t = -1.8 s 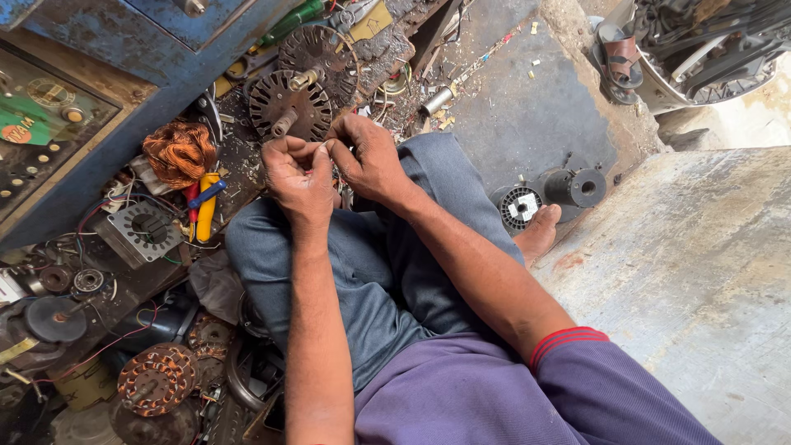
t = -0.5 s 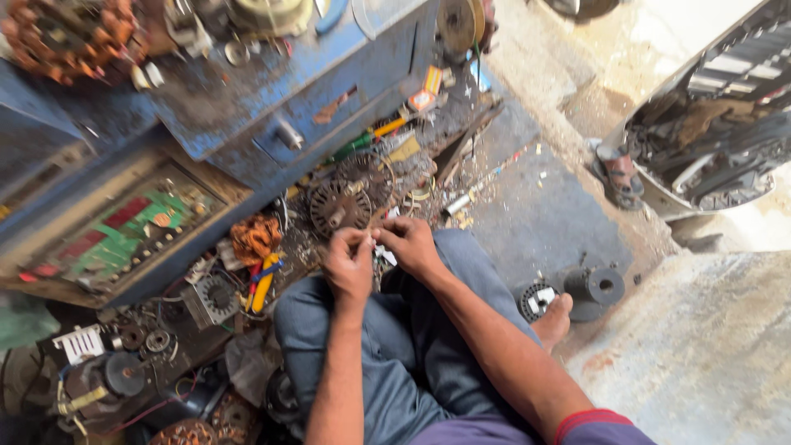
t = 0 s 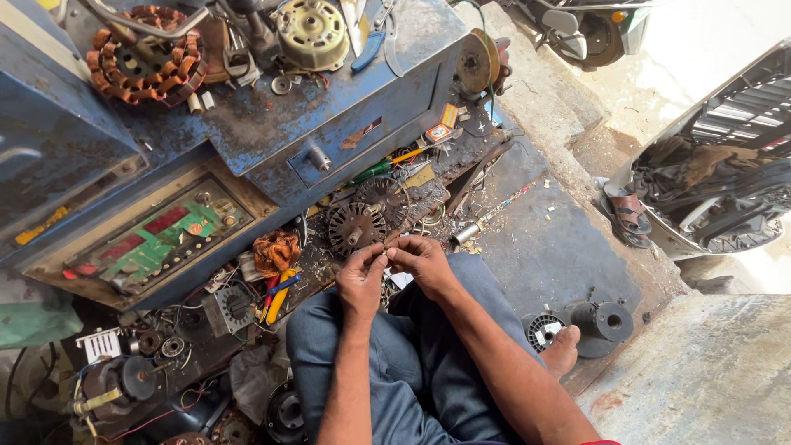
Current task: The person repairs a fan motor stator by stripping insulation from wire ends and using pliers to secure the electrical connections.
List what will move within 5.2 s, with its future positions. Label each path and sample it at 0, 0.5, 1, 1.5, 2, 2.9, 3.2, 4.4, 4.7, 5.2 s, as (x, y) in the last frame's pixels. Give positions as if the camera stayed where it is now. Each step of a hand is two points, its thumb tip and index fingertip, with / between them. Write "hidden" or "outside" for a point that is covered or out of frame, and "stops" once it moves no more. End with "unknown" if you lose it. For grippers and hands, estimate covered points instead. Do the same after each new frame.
small white piece of wire insulation: (386, 251) (382, 262) (379, 258) (379, 263) (376, 261) (380, 254) (363, 259) (375, 258) (375, 265) (378, 268)
left hand: (385, 256)/(381, 245) (379, 268)/(376, 256) (372, 266)/(373, 260) (377, 269)/(377, 263) (369, 264)/(376, 264) (385, 264)/(374, 254) (361, 262)/(355, 253) (373, 248)/(376, 242) (375, 264)/(372, 256) (377, 273)/(374, 260)
right hand: (393, 252)/(389, 251) (390, 265)/(386, 258) (388, 257)/(384, 251) (384, 264)/(385, 260) (382, 266)/(374, 256) (391, 251)/(382, 253) (379, 256)/(370, 254) (377, 271)/(370, 254) (377, 266)/(371, 259) (378, 263)/(383, 277)

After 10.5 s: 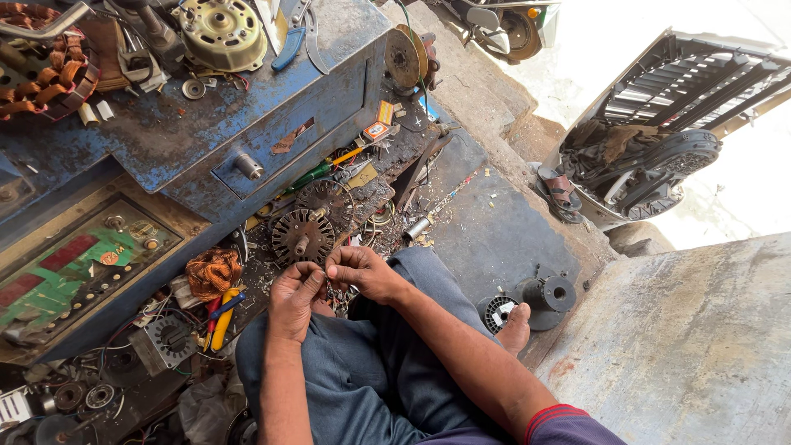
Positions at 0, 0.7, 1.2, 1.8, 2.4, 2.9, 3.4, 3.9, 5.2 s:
slotted metal stator core with long shaft: (303, 239) (303, 239) (303, 239) (303, 239) (277, 250) (296, 373) (321, 415) outside (371, 412)
left hand: (320, 273)/(320, 269) (324, 270)/(322, 265) (319, 292)/(313, 290) (291, 287)/(259, 270) (271, 250)/(239, 232) (261, 357)/(312, 325) (281, 417)/(299, 376) outside/(297, 423) (376, 444)/(352, 424)
right hand: (330, 269)/(331, 274) (332, 265)/(333, 268) (325, 284)/(323, 289) (332, 265)/(328, 267) (332, 205)/(333, 204) unknown

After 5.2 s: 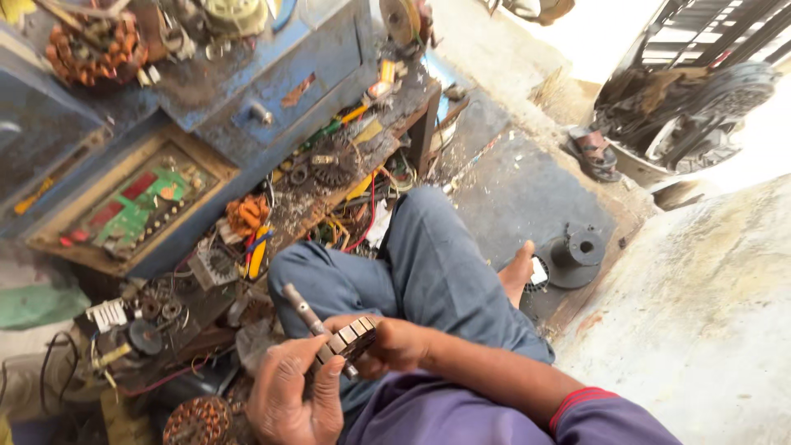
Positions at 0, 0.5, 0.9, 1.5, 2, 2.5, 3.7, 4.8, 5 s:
slotted metal stator core with long shaft: (345, 341) (360, 337) (372, 328) (376, 324) (378, 321) (376, 321) (386, 326) (373, 319) (374, 319)
left hand: (336, 353)/(318, 338) (371, 351)/(342, 337) (393, 355)/(363, 329) (398, 360)/(381, 339) (397, 356)/(381, 341) (399, 360)/(390, 348) (385, 405)/(327, 365) (384, 359)/(348, 327) (389, 352)/(368, 326)
right hand: (393, 318)/(322, 340) (385, 289)/(324, 331) (386, 283)/(340, 309) (390, 289)/(345, 296) (392, 293)/(345, 291) (389, 295)/(343, 289) (414, 270)/(334, 324) (405, 270)/(332, 309) (403, 272)/(331, 316)

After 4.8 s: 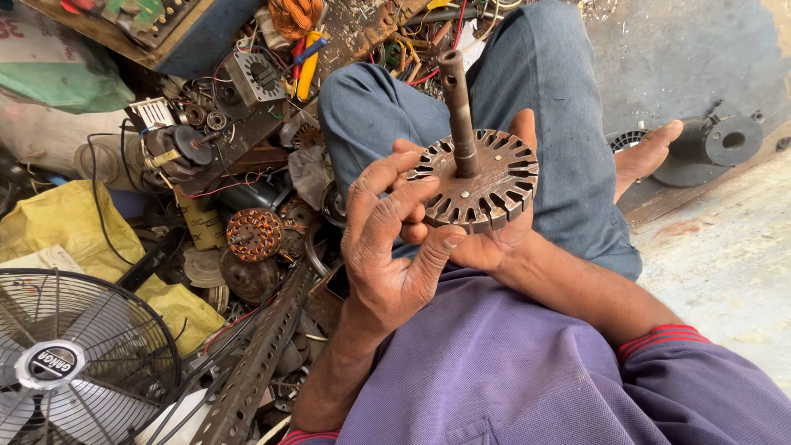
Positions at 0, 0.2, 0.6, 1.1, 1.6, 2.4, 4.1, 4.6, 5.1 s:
slotted metal stator core with long shaft: (472, 180) (471, 177) (439, 171) (450, 163) (474, 139) (493, 106) (498, 101) (494, 103) (458, 128)
dark slotted stator core with shaft: outside outside outside outside outside outside (365, 0) stops
blue-handled long-nose pliers: hidden hidden hidden hidden hidden hidden hidden outside (451, 153)
left hand: (469, 237)/(432, 179) (477, 229)/(462, 188) (432, 184)/(421, 155) (403, 136)/(383, 100) outside outside unknown
right hand: (532, 113)/(413, 142) (525, 113)/(409, 150) (500, 113)/(409, 156) (505, 117)/(417, 140) (538, 89)/(426, 118) (554, 60)/(438, 92) (567, 61)/(445, 94) (552, 69)/(443, 93) (508, 101)/(419, 111)

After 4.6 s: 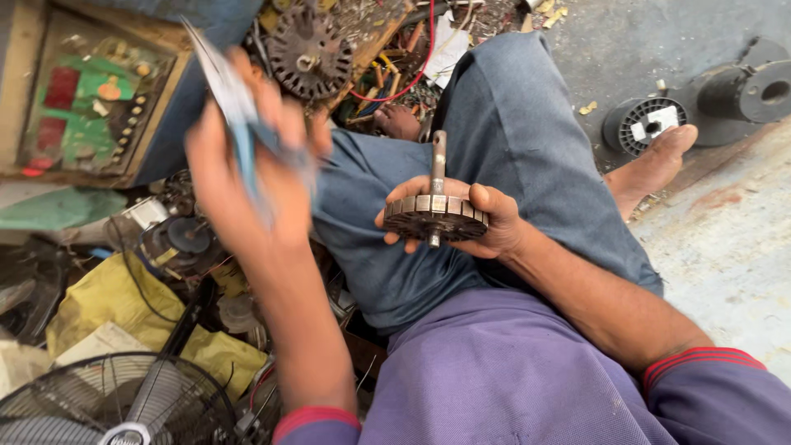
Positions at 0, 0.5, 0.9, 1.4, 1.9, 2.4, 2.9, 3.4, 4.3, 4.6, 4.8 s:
slotted metal stator core with long shaft: (435, 218) (406, 243) (406, 236) (398, 228) (405, 228) (401, 220) (406, 213) (419, 220) (410, 220) (411, 210) (411, 225)
blue-handled long-nose pliers: (241, 114) (385, 311) (384, 257) (352, 302) (345, 264) (346, 314) (369, 250) (318, 266) (374, 241) (392, 228) (403, 268)
left hand: (213, 120)/(239, 72) (389, 304)/(363, 299) (376, 287)/(356, 275) (363, 292)/(345, 286) (364, 290)/(317, 255) (369, 320)/(344, 321) (368, 286)/(344, 268) (340, 296)/(298, 248) (374, 289)/(352, 273) (387, 273)/(372, 254) (393, 273)/(380, 254)
right hand: (482, 192)/(390, 200) (442, 231)/(371, 216) (448, 209)/(370, 211) (433, 208)/(372, 211) (436, 200)/(376, 208) (436, 207)/(369, 207) (442, 183)/(374, 190) (466, 175)/(379, 202) (452, 181)/(372, 202) (455, 174)/(381, 195) (457, 181)/(377, 200)

